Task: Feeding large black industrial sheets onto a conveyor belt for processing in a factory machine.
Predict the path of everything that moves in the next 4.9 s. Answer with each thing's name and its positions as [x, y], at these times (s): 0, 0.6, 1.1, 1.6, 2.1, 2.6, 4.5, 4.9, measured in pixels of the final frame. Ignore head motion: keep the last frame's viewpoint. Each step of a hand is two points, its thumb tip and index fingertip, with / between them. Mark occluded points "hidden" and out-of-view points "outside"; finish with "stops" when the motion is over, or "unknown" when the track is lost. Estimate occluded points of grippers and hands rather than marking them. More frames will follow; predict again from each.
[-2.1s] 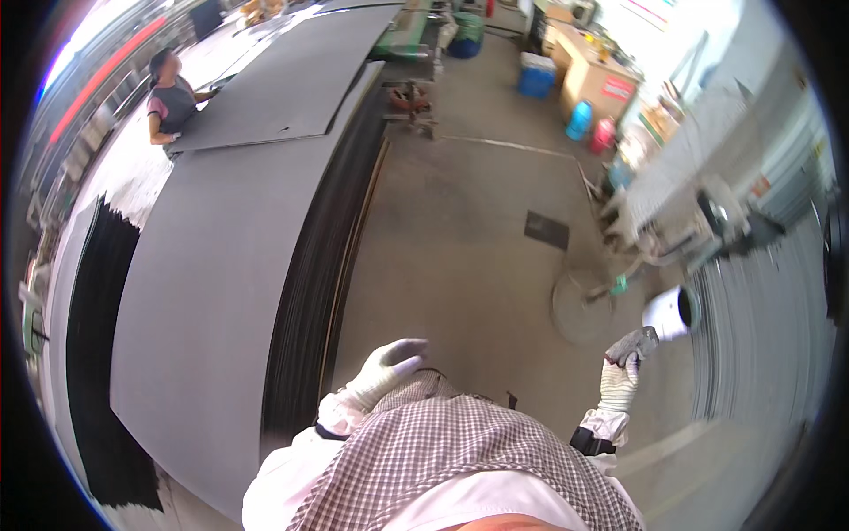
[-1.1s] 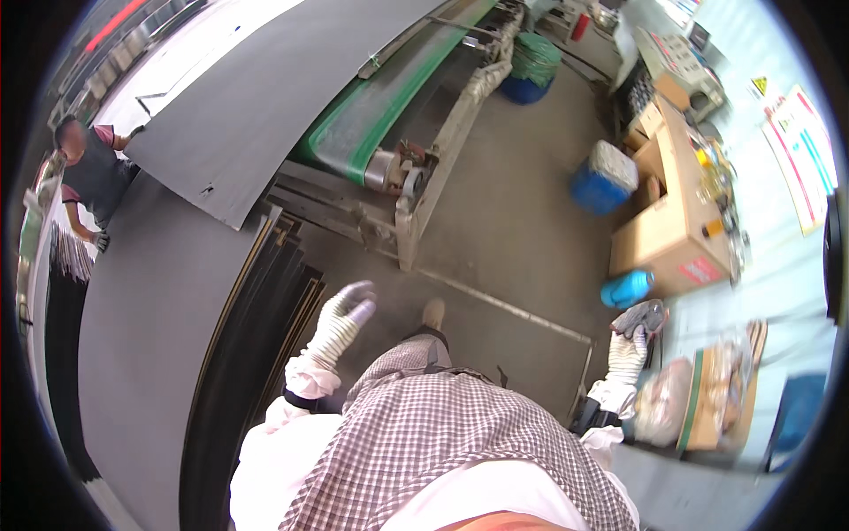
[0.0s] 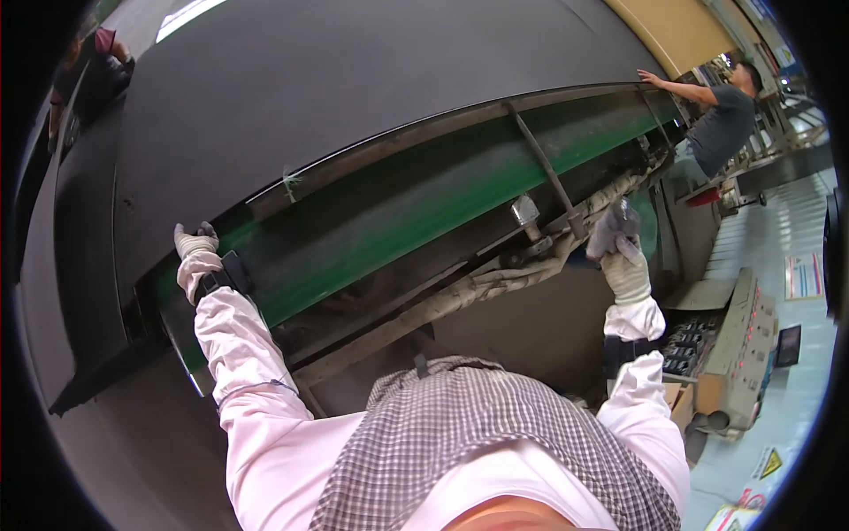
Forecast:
grey rag: [612, 228] [530, 92] [644, 122] [495, 101] [496, 109] [603, 156] hidden [586, 166]
large black sheet with a hole: [371, 66] [551, 22] [547, 22] [666, 46] [634, 53] [634, 30] [472, 43] [519, 85]
left hand: [177, 223]/[193, 227] [271, 41]/[274, 45] [223, 44]/[232, 33] [311, 21]/[311, 27] outside [427, 15]/[431, 18] [213, 116]/[219, 116] [372, 79]/[376, 80]
right hand: [624, 240]/[618, 209] [545, 102]/[541, 84] [655, 115]/[652, 111] [518, 108]/[500, 99] [517, 117]/[499, 107] [615, 166]/[605, 153] [654, 97]/[651, 95] [606, 168]/[592, 160]

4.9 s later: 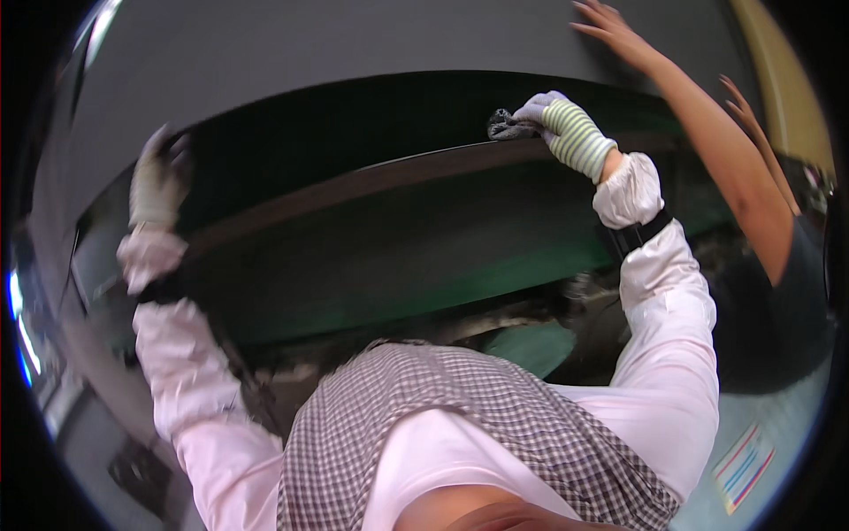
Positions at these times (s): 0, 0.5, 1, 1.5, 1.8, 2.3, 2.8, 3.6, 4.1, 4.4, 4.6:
grey rag: [509, 126] [390, 137] [373, 59] [197, 150] [363, 304] [244, 185] [268, 215] [341, 334] [428, 335] [426, 345] [454, 352]
large black sheet with a hole: [371, 37] outside stops
left hand: [170, 143]/[174, 141] [105, 174]/[127, 169] [191, 163]/[195, 155] [294, 353]/[263, 338] [288, 404]/[267, 397] [283, 423]/[267, 411] [194, 368]/[176, 353] [201, 369]/[185, 353] [189, 353]/[173, 338] [142, 293]/[138, 278] [140, 241]/[151, 239]
right hand: [542, 124]/[517, 118] [424, 143]/[404, 129] [360, 88]/[393, 65] [208, 175]/[217, 141] [385, 323]/[373, 311] [269, 204]/[256, 179] [300, 231]/[281, 213] [355, 348]/[353, 330] [429, 349]/[440, 339] [426, 362]/[441, 349] [452, 368]/[464, 354]

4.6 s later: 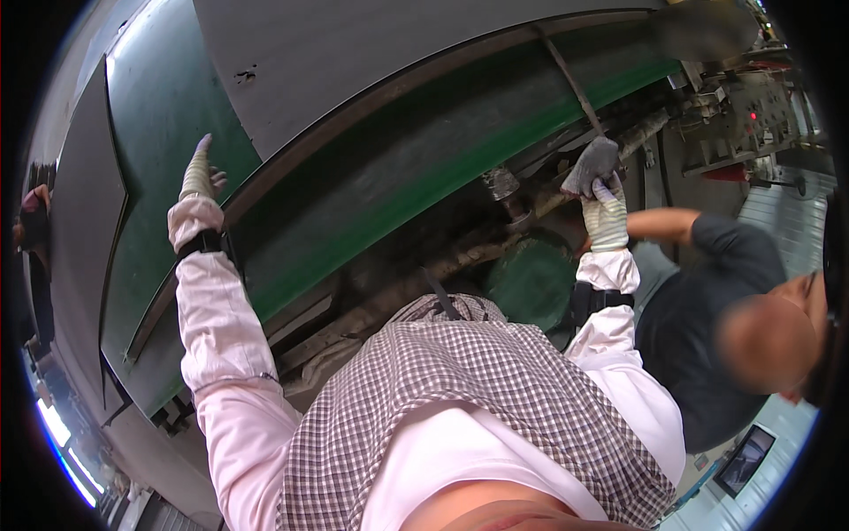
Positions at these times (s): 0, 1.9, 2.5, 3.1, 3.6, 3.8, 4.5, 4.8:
grey rag: [593, 166] [584, 39] [605, 51] [515, 56] [507, 21] [419, 37] [537, 32] [580, 33]
large black sheet with a hole: [371, 33] outside outside [629, 15] outside outside outside outside
left hand: [210, 135]/[206, 160] outside outside [639, 8]/[645, 37] outside/[645, 9] outside [569, 52]/[557, 41] [553, 44]/[541, 26]
right hand: [594, 183]/[600, 164] [604, 38]/[587, 34] [611, 53]/[602, 51] [540, 56]/[531, 58] [530, 13]/[518, 7] [455, 32]/[434, 34] [561, 36]/[541, 30] [602, 35]/[587, 28]

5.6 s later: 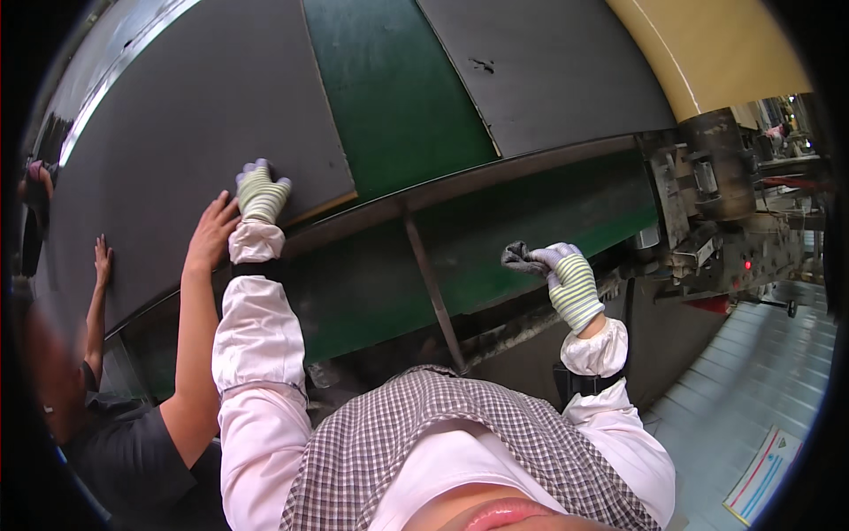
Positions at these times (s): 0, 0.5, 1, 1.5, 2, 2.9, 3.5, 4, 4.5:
grey rag: [521, 258] [526, 266] [535, 244] [549, 250] [586, 227] hidden hidden hidden hidden
large black sheet: [199, 133] [202, 151] [318, 106] [341, 71] [388, 61] [453, 57] [458, 47] [359, 86] [506, 32]
left hand: [282, 182]/[266, 167] [364, 166]/[353, 141] [339, 170]/[339, 160] [384, 169]/[385, 146] [361, 164]/[344, 148] [414, 165]/[398, 157] [449, 172]/[433, 164] [490, 192]/[470, 177] [471, 139]/[456, 130]
right hand: [552, 270]/[536, 255] [560, 277]/[544, 260] [565, 264]/[551, 245] [571, 267]/[560, 249] [591, 252]/[592, 235] [701, 253]/[698, 252] [687, 264]/[692, 255] [690, 338]/[695, 328] [732, 312]/[738, 312]

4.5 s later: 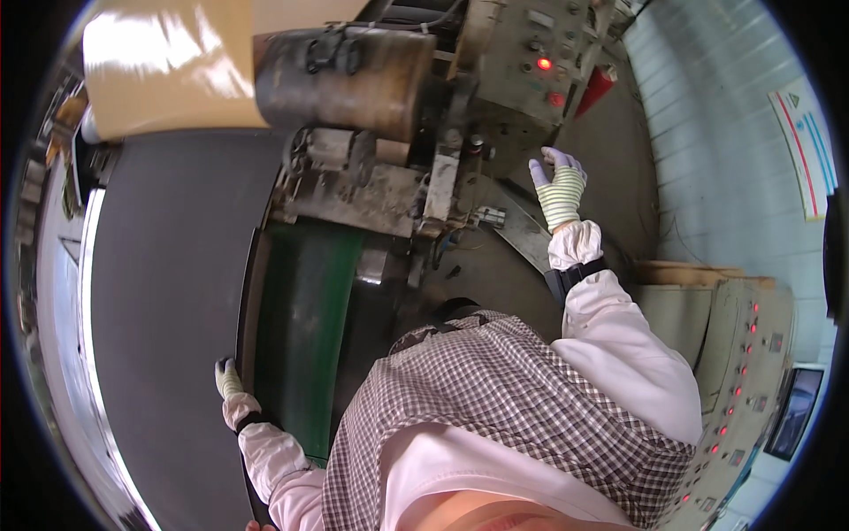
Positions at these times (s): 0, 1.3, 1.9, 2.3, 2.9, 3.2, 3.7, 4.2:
grey rag: hidden [210, 380] [170, 438] [175, 475] hidden hidden hidden hidden
large black sheet: [172, 305] [176, 340] [176, 340] [176, 340] [158, 328] [193, 273] [185, 275] [172, 264]
left hand: [229, 358]/[226, 353] [304, 445]/[278, 438] [285, 464]/[266, 457] [271, 469]/[255, 463] [192, 397]/[179, 394] [216, 369]/[211, 372] [213, 383]/[208, 385] [202, 377]/[196, 379]
right hand: [529, 168]/[540, 156] [222, 367]/[220, 348] [175, 428]/[176, 425] [176, 469]/[180, 449] [231, 394]/[229, 374] [385, 301]/[394, 288] [528, 200]/[541, 187] [568, 172]/[567, 150]

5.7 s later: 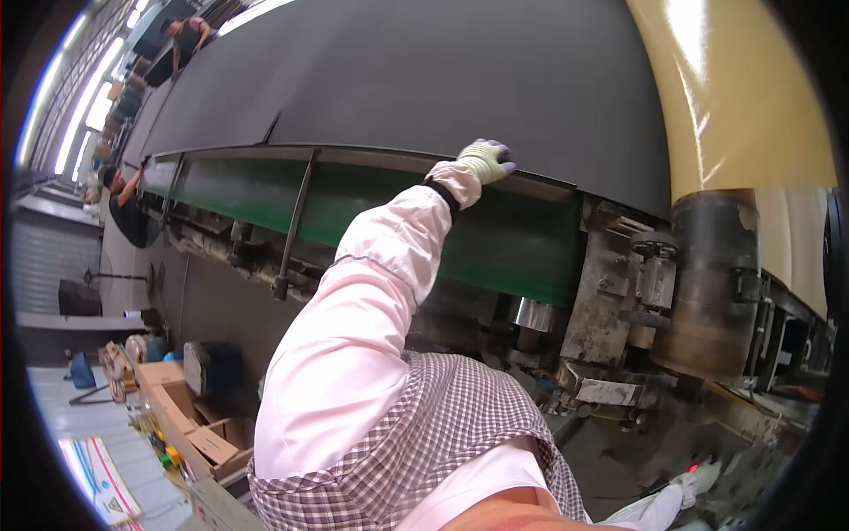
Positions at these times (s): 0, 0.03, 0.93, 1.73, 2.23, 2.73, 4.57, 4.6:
large black sheet: [478, 77] [462, 78] [523, 75] [523, 75] [523, 75] [523, 75] hidden hidden
large black sheet: [225, 86] [225, 86] [265, 90] [229, 95] [274, 92] [294, 81] [305, 93] [312, 89]
left hand: [504, 170]/[497, 154] [510, 173]/[503, 156] [356, 132]/[341, 115] [306, 150]/[291, 140] [337, 153]/[322, 141] [328, 140]/[311, 129] [310, 153]/[312, 153] [316, 149]/[319, 149]
right hand: [716, 449]/[724, 452] [717, 449]/[725, 452] [744, 396]/[749, 398] [444, 172]/[450, 145] [560, 187]/[554, 154] [615, 200]/[608, 166] [693, 233]/[707, 234] [697, 238]/[711, 240]

